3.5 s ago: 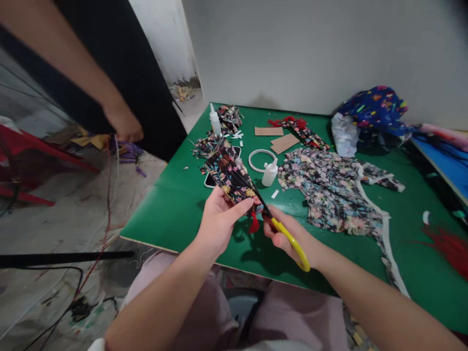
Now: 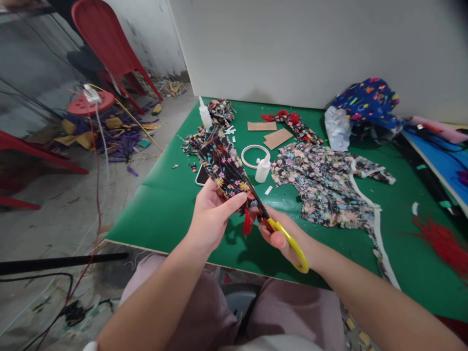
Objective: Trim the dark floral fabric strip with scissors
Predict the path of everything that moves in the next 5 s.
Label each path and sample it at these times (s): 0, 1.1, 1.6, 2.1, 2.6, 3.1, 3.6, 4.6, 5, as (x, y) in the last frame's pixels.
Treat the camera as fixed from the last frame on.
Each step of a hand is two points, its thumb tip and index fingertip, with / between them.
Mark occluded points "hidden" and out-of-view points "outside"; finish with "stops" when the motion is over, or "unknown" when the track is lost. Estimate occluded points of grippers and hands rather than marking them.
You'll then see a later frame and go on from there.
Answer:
left hand: (248, 194)/(236, 177) (248, 194)/(236, 176) (248, 192)/(236, 175) (238, 185)/(230, 174) (242, 189)/(232, 178) (246, 191)/(235, 175) stops

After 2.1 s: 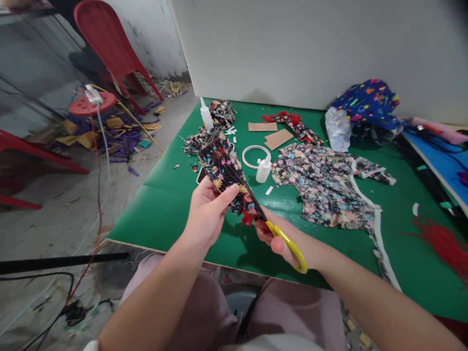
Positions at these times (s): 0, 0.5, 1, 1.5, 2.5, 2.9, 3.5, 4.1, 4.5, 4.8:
folded dark floral fabric strip with red tie: (226, 172) (228, 173) (233, 175) (233, 176) (234, 176) (233, 176) (232, 175) (216, 167) stops
yellow-handled scissors: (268, 223) (269, 224) (270, 223) (270, 224) (270, 223) (270, 223) (268, 224) (279, 210) (274, 216) (262, 220)
left hand: (240, 185)/(232, 174) (243, 189)/(234, 178) (247, 191)/(236, 176) (247, 191)/(237, 175) (248, 192)/(237, 175) (247, 190)/(238, 176) (246, 190)/(236, 176) (231, 178)/(222, 168) stops
right hand: (285, 247)/(256, 231) (283, 253)/(253, 228) (285, 246)/(260, 230) (283, 241)/(259, 231) (272, 237)/(261, 230) (268, 234)/(259, 228) (260, 236)/(250, 224) (257, 225)/(257, 197) (253, 240)/(252, 200) (243, 244)/(253, 202)

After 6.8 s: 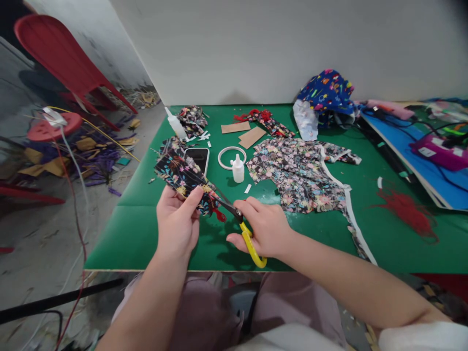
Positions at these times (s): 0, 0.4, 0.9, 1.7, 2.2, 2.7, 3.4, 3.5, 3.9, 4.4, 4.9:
folded dark floral fabric strip with red tie: (185, 176) (184, 177) (158, 176) (167, 175) (170, 177) (179, 180) (200, 187) stops
yellow-handled scissors: (241, 221) (245, 222) (238, 233) (239, 224) (232, 230) (233, 227) (241, 224) stops
left hand: (203, 187)/(191, 181) (203, 187)/(191, 180) (177, 183)/(165, 177) (186, 185)/(172, 177) (187, 186)/(175, 178) (197, 190)/(184, 178) (218, 200)/(205, 184) (217, 199)/(204, 184) (218, 201)/(205, 185) stops
right hand: (223, 240)/(234, 212) (232, 230)/(233, 214) (223, 249)/(230, 233) (216, 276)/(228, 223) (223, 293)/(224, 231) (223, 286)/(227, 236) (248, 252)/(230, 231) stops

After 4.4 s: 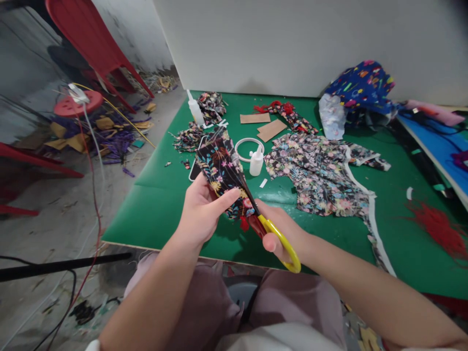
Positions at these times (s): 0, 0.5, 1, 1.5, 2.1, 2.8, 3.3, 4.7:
folded dark floral fabric strip with red tie: (224, 174) (224, 174) (225, 174) (225, 175) (225, 174) (225, 173) (227, 176) (236, 184)
left hand: (241, 191)/(229, 172) (242, 190)/(231, 171) (242, 189)/(229, 172) (241, 189)/(228, 172) (242, 189)/(229, 171) (243, 189)/(230, 172) (230, 177)/(230, 172) (241, 187)/(236, 183)
right hand: (273, 246)/(246, 222) (272, 246)/(245, 222) (273, 244)/(249, 224) (271, 243)/(248, 224) (267, 240)/(249, 224) (264, 238)/(252, 225) (250, 254)/(245, 223) (274, 238)/(246, 218)

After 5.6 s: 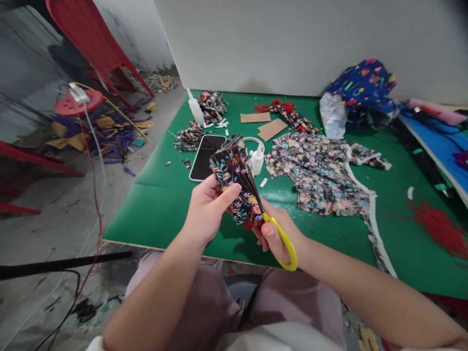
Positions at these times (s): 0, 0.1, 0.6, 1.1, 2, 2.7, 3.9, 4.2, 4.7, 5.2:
folded dark floral fabric strip with red tie: (235, 181) (235, 181) (234, 182) (237, 183) (236, 182) (235, 182) (236, 182) (238, 184) (242, 189) (247, 192)
left hand: (240, 185)/(236, 181) (240, 185)/(235, 181) (238, 184)/(234, 180) (240, 187)/(237, 180) (241, 187)/(237, 181) (241, 186)/(236, 180) (241, 187)/(237, 181) (241, 187)/(237, 183) (244, 191)/(242, 187) (250, 195)/(246, 194)
right hand: (267, 230)/(247, 217) (268, 232)/(246, 217) (276, 248)/(240, 207) (276, 238)/(243, 213) (264, 229)/(246, 216) (261, 223)/(246, 216) (248, 217)/(248, 218) (260, 229)/(244, 217) (277, 243)/(241, 212) (275, 228)/(243, 210)

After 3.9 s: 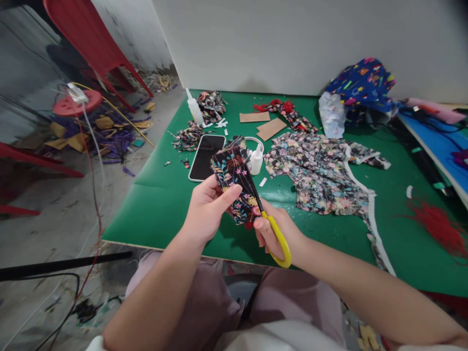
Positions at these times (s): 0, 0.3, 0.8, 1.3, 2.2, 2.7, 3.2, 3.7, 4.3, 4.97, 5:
folded dark floral fabric strip with red tie: (235, 182) (237, 184) (241, 189) (246, 192) (246, 193) (246, 193) (246, 193) (246, 195) (252, 199) stops
yellow-handled scissors: (264, 214) (264, 215) (266, 216) (270, 214) (270, 212) (270, 211) (269, 212) (269, 214) (275, 212) stops
left hand: (240, 187)/(237, 181) (240, 187)/(237, 183) (243, 191)/(241, 187) (249, 195)/(246, 194) (252, 195)/(246, 197) (253, 196)/(245, 197) (253, 196)/(245, 197) (252, 197)/(244, 198) (261, 204)/(250, 204) stops
right hand: (248, 217)/(248, 218) (259, 229)/(244, 217) (276, 243)/(240, 212) (274, 228)/(242, 210) (265, 217)/(245, 212) (264, 216)/(245, 212) (267, 222)/(243, 210) (272, 234)/(240, 204) (276, 217)/(244, 202) (275, 213)/(244, 201) (274, 212)/(244, 201)

